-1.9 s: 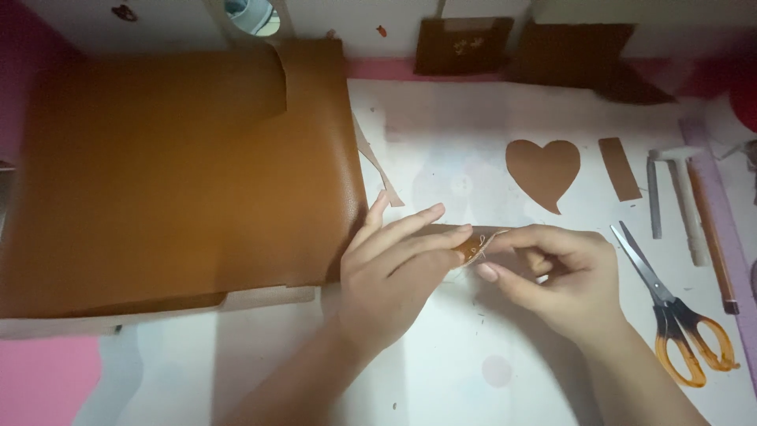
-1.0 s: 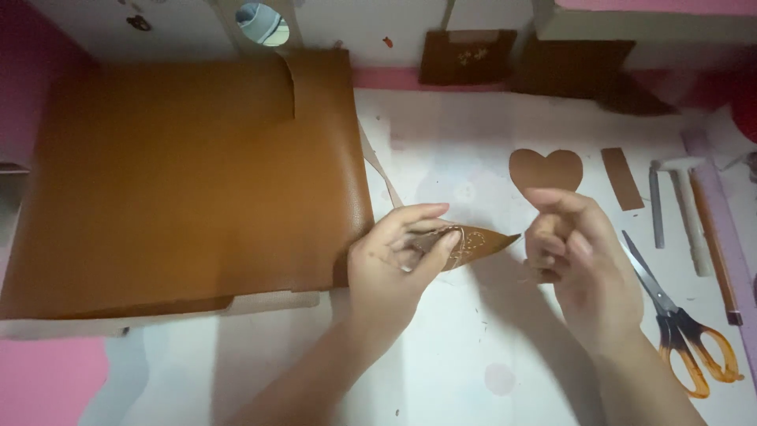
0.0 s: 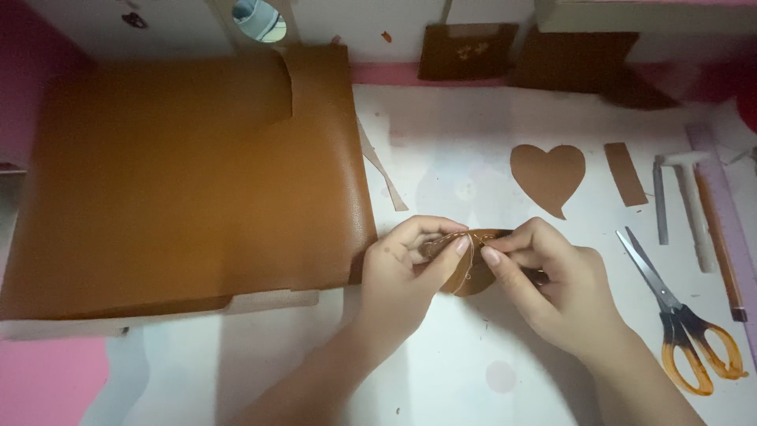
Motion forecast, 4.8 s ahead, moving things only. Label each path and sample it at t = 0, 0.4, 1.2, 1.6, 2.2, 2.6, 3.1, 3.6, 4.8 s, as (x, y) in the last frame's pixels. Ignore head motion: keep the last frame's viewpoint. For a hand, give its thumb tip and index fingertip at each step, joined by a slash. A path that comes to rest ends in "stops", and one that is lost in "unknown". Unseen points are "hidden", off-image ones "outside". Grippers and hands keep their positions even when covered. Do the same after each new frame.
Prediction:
stitched brown leather heart: (471, 260) (470, 261) (475, 232) (471, 222) (472, 246) (484, 248) (449, 225) (457, 226) (452, 216)
sewing needle with thread: (479, 243) (478, 239) (478, 244) (474, 248) (492, 234) (595, 205) (713, 214) (496, 244) (471, 258)
left hand: (462, 242)/(465, 236) (463, 244)/(466, 238) (443, 245)/(462, 247) (439, 239)/(460, 246) (459, 247)/(472, 258) (450, 247)/(469, 251) (421, 212)/(418, 207) (425, 210)/(413, 217) (424, 216)/(411, 222)
right hand: (493, 259)/(497, 259) (493, 256)/(497, 259) (488, 256)/(479, 254) (485, 261)/(480, 268) (502, 245)/(501, 230) (648, 186)/(649, 192) outside (496, 243)/(508, 285) (468, 264)/(491, 229)

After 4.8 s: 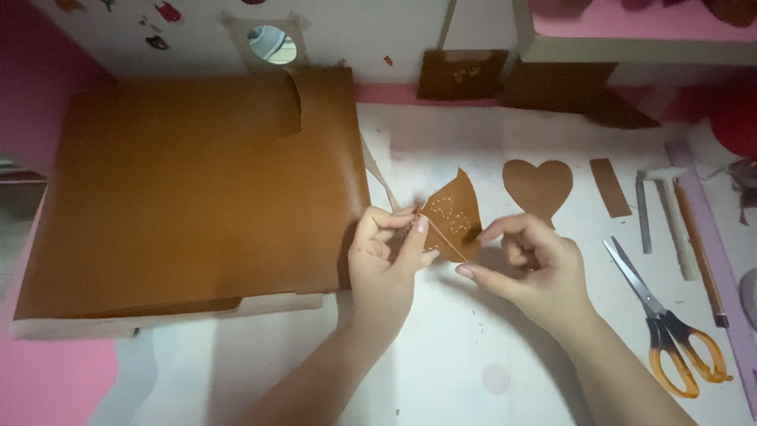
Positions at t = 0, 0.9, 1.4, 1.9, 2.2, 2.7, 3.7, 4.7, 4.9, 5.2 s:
stitched brown leather heart: (448, 221) (470, 224) (440, 232) (436, 226) (454, 238) (483, 281) (495, 292) (485, 278) (484, 277) (477, 266)
sewing needle with thread: (466, 262) (462, 248) (483, 225) (502, 269) (555, 226) (484, 261) (489, 256) (522, 210) (527, 208) (561, 198)
left hand: (422, 221)/(411, 226) (446, 237)/(435, 241) (411, 209)/(406, 210) (421, 219)/(416, 215) (434, 229)/(441, 227) (469, 261)/(476, 257) (478, 268)/(483, 258) (466, 254)/(470, 240) (466, 253)/(470, 239) (458, 249)/(459, 230)
right hand: (464, 267)/(484, 235) (466, 262)/(469, 254) (498, 239)/(498, 231) (512, 273)/(520, 272) (553, 224)/(560, 207) (491, 267)/(475, 251) (505, 256)/(486, 242) (542, 204)/(539, 212) (549, 202)/(544, 209) (567, 196)/(557, 177)

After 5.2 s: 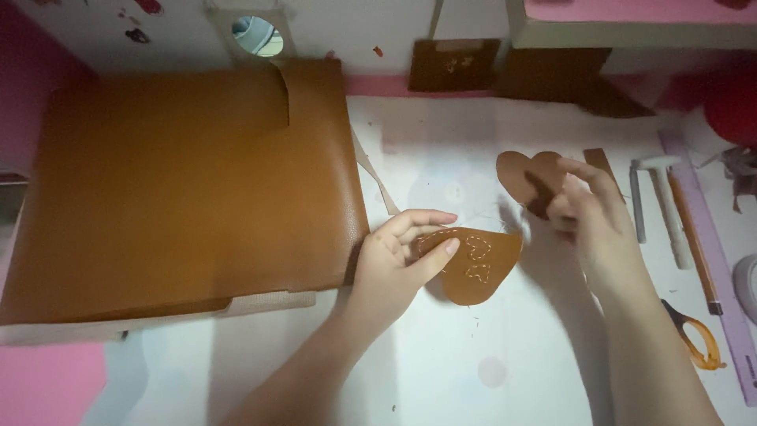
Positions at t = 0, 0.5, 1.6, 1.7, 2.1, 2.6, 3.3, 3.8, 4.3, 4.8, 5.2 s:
stitched brown leather heart: (472, 260) (469, 257) (462, 257) (462, 258) (459, 257) (467, 243) (462, 225) (470, 231) stops
sewing needle with thread: (556, 189) (554, 234) (468, 236) (469, 236) (468, 240) (477, 244) (495, 237) (490, 254) stops
left hand: (453, 244)/(453, 225) (453, 244)/(459, 222) (454, 241)/(458, 227) (455, 240)/(457, 228) (451, 246)/(453, 244) (455, 260)/(459, 250) (447, 254)/(451, 253) (457, 268)/(458, 265) (454, 271)/(462, 267) (457, 263)/(461, 264) (456, 264)/(461, 266)
right hand: (562, 187)/(552, 168) (572, 204)/(570, 215) (484, 253)/(493, 263) (483, 254)/(492, 263) (481, 256)/(485, 264) (487, 255)/(485, 258) (517, 233)/(512, 234) (511, 241)/(502, 248) stops

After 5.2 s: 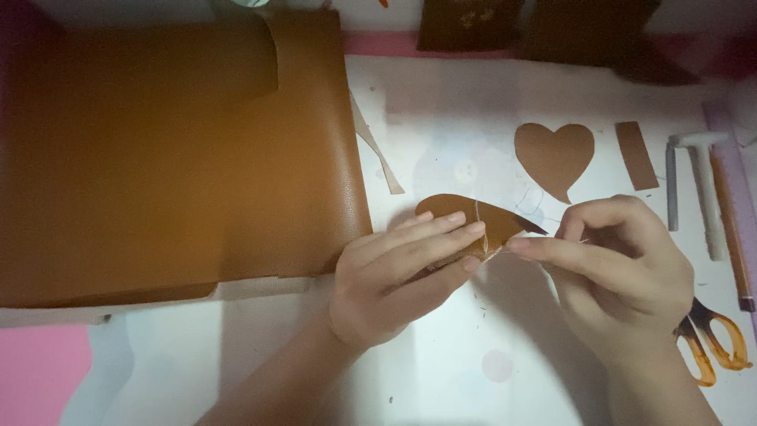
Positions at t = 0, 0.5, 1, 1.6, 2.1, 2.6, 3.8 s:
stitched brown leather heart: (485, 222) (488, 230) (467, 282) (473, 302) (468, 284) (473, 272) (476, 230)
sewing needle with thread: (502, 248) (503, 247) (489, 244) (488, 253) (482, 235) (506, 197) (505, 182)
left hand: (465, 259)/(471, 262) (464, 257)/(479, 258) (467, 245)/(469, 238) (474, 255)/(472, 258) (461, 239)/(462, 231) (464, 235)/(465, 225) (453, 203)/(446, 209)
right hand: (533, 228)/(521, 242) (543, 224)/(519, 243) (502, 246)/(496, 234) (490, 251)/(494, 258) (483, 245)/(484, 230) (516, 214)/(506, 202) (532, 177)/(522, 190)

